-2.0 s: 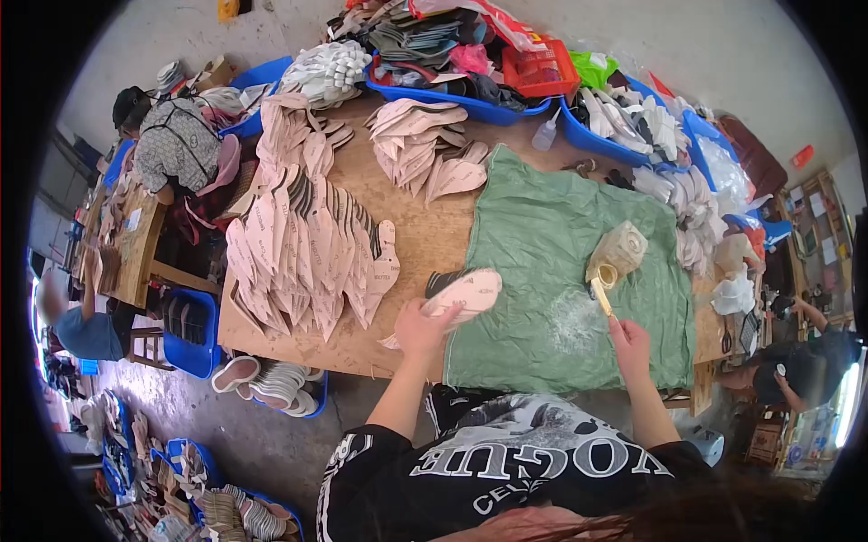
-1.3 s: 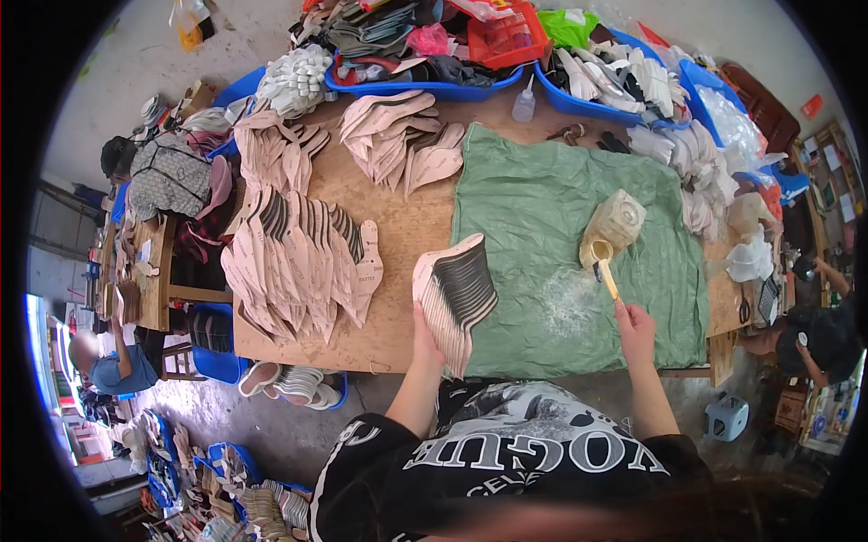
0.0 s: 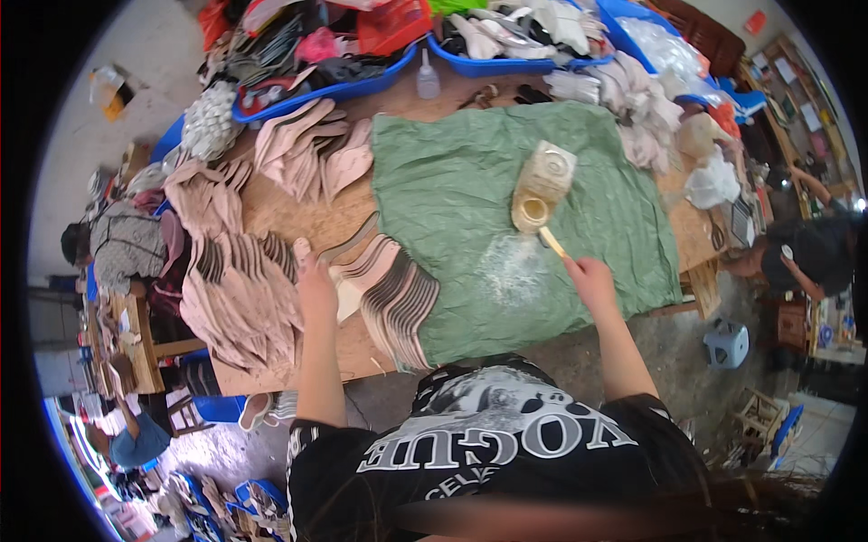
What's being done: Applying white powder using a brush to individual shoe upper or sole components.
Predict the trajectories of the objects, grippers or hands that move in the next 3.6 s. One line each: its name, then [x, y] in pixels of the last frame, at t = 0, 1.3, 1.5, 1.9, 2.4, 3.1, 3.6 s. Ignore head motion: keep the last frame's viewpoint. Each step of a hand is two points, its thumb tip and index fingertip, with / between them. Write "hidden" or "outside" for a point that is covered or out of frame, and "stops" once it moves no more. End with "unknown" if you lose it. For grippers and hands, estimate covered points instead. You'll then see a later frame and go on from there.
yellow-handled brush: [553, 244] [511, 274] [482, 316] [482, 305] [477, 291] [526, 260] [544, 218]
pink and cream insole: [339, 247] [450, 305] [449, 302] [445, 303] [444, 312] [446, 310] [446, 303]
left hand: [327, 265]/[320, 258] [442, 311]/[436, 309] [440, 308]/[439, 309] [434, 309]/[435, 316] [434, 321]/[432, 324] [439, 335]/[422, 319] [423, 330]/[419, 308]
right hand: [568, 262]/[577, 276] [531, 289]/[546, 300] [504, 332]/[516, 340] [496, 323]/[505, 331] [492, 304]/[504, 312] [540, 274]/[553, 287] [552, 220]/[569, 222]

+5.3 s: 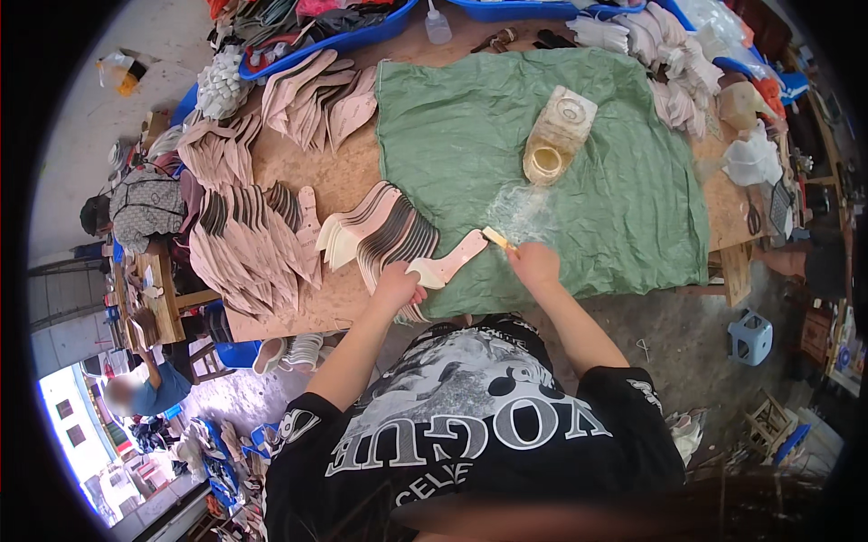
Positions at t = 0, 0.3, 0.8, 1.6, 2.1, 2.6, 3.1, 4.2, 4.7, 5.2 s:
yellow-handled brush: [499, 240] [458, 266] [455, 256] [497, 199] [504, 211] [508, 204] [557, 176] [556, 171] [498, 237] [475, 260]
pink and cream insole: [449, 263] [450, 266] [456, 263] [187, 288] [216, 320] hidden hidden hidden hidden hidden
pink and cream insole: hidden hidden hidden hidden hidden hidden hidden [399, 255] [442, 256] [438, 261]
left hand: [415, 276]/[420, 279] [419, 282]/[425, 285] [431, 284]/[425, 282] [191, 278]/[181, 268] [223, 268]/[206, 256] [423, 289]/[408, 259] [403, 280]/[401, 264] [384, 262]/[383, 262] [426, 273]/[430, 267] [428, 274]/[429, 272]
right hand: [506, 252]/[520, 262] [474, 277]/[491, 280] [471, 268]/[483, 276] [516, 220]/[518, 233] [522, 234]/[523, 245] [527, 231]/[529, 240] [571, 188]/[587, 202] [571, 181]/[589, 189] [521, 258]/[536, 270] [493, 280]/[505, 289]

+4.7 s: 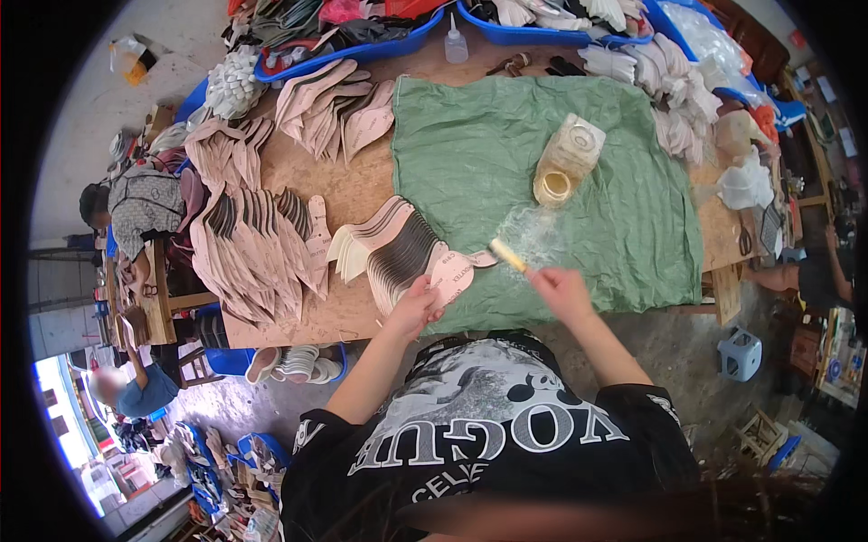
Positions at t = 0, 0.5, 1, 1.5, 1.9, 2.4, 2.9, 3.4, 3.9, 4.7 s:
yellow-handled brush: [510, 256] [485, 278] [487, 263] [484, 271] [562, 189] [563, 192] [470, 298] [480, 295] [485, 265] [450, 287]
pink and cream insole: [454, 272] [453, 277] [455, 282] [464, 289] [453, 273] [449, 267] [466, 272] [466, 279] stops
left hand: [438, 288]/[442, 283] [439, 289]/[440, 287] [428, 299]/[429, 290] [438, 302]/[432, 307] [438, 296]/[416, 274] [430, 293]/[421, 266] [433, 291]/[439, 290] [428, 295]/[433, 296] [425, 299]/[430, 302] [436, 305]/[438, 304]
right hand: [532, 277]/[544, 289] [502, 297]/[513, 307] [498, 275]/[511, 286] [500, 288]/[517, 297] [570, 194]/[583, 200] [572, 203]/[587, 209] [491, 307]/[504, 316] [493, 309]/[508, 317] [497, 277]/[512, 282] [469, 296]/[477, 307]

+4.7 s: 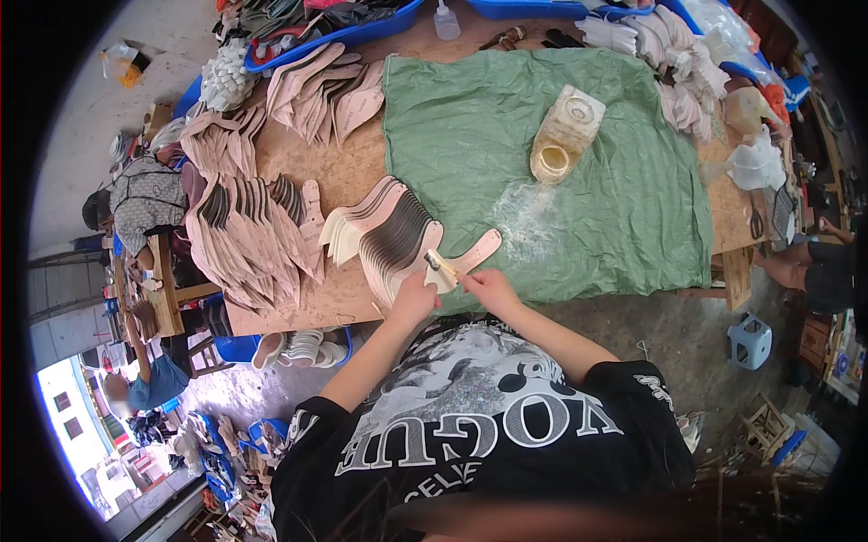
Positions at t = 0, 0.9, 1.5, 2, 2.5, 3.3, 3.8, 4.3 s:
yellow-handled brush: [445, 267] [466, 255] [419, 240] [359, 256] [403, 233] [438, 224] [497, 223] [571, 181]
pink and cream insole: [461, 263] [437, 227] [411, 229] [366, 253] [307, 298] [301, 296] stops
pink and cream insole: hidden hidden hidden hidden hidden hidden [357, 216] [351, 188]
left hand: [431, 287]/[434, 285] [410, 273]/[417, 259] [382, 290]/[382, 264] [349, 299]/[345, 274] [293, 329]/[286, 315] [285, 311]/[270, 297] [343, 227]/[340, 240] [323, 231]/[315, 215]
right hand: [464, 276]/[474, 288] [487, 280]/[502, 283] [446, 259]/[469, 263] [379, 274]/[400, 274] [418, 250]/[437, 252] [455, 245]/[474, 252] [513, 248]/[526, 256] [587, 198]/[602, 214]

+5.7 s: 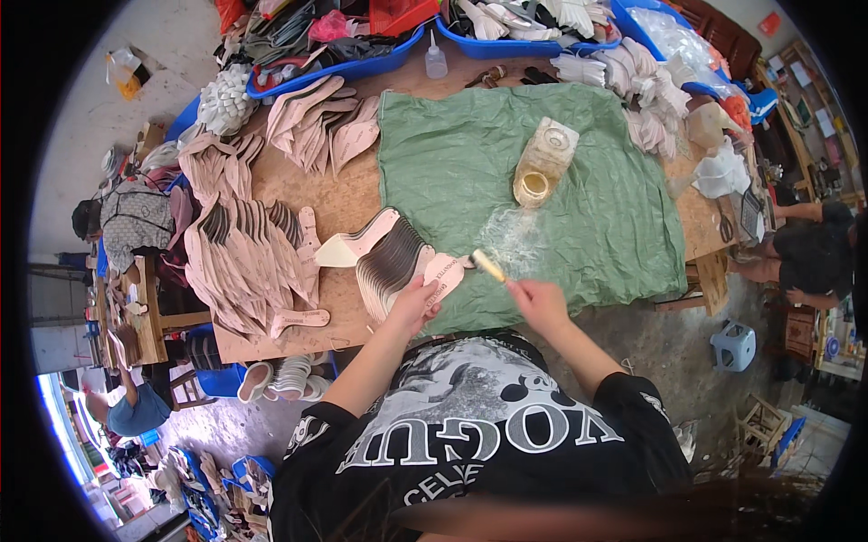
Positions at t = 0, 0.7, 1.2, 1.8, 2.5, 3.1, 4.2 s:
yellow-handled brush: [491, 268] [485, 278] [464, 269] [540, 224] [542, 202] [453, 295] [439, 288]
left hand: [436, 284]/[439, 279] [422, 283]/[425, 280] [421, 293]/[422, 292] [423, 297]/[410, 291] [417, 282]/[409, 270] [412, 286]/[418, 289] [414, 300]/[420, 303]
right hand: [513, 285]/[526, 298] [496, 294]/[506, 306] [481, 283]/[496, 294] [550, 229]/[564, 236] [559, 210]/[567, 213] [467, 308]/[482, 317] [458, 299]/[472, 304]

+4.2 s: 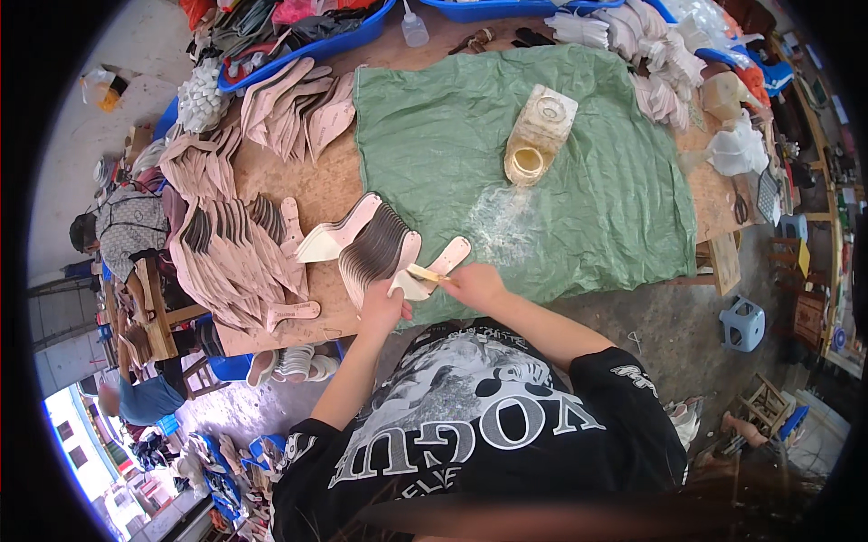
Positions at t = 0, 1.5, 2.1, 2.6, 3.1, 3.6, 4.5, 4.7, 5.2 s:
yellow-handled brush: [427, 275] [458, 276] [475, 239] [491, 246] [539, 206] [532, 165] [513, 207] [466, 277] [471, 269]
pink and cream insole: [431, 272] [419, 269] [268, 310] [292, 315] stops
pink and cream insole: [338, 233] [338, 233] [338, 233] [338, 233] [346, 227] [299, 218] [435, 261] [432, 264] [426, 263]
left hand: [400, 291]/[407, 292] [388, 287]/[396, 284] [254, 334]/[252, 320] [296, 305]/[287, 285] [324, 250]/[321, 250] [284, 224]/[290, 227] [424, 270]/[421, 269] [423, 270]/[421, 269] [413, 272]/[409, 273]
right hand: [446, 287]/[462, 290] [474, 295]/[485, 300] [493, 258]/[498, 265] [507, 267]/[512, 277] [555, 230]/[562, 241] [548, 166]/[557, 168] [530, 226]/[547, 244] [490, 297]/[506, 308] [485, 288]/[498, 298]

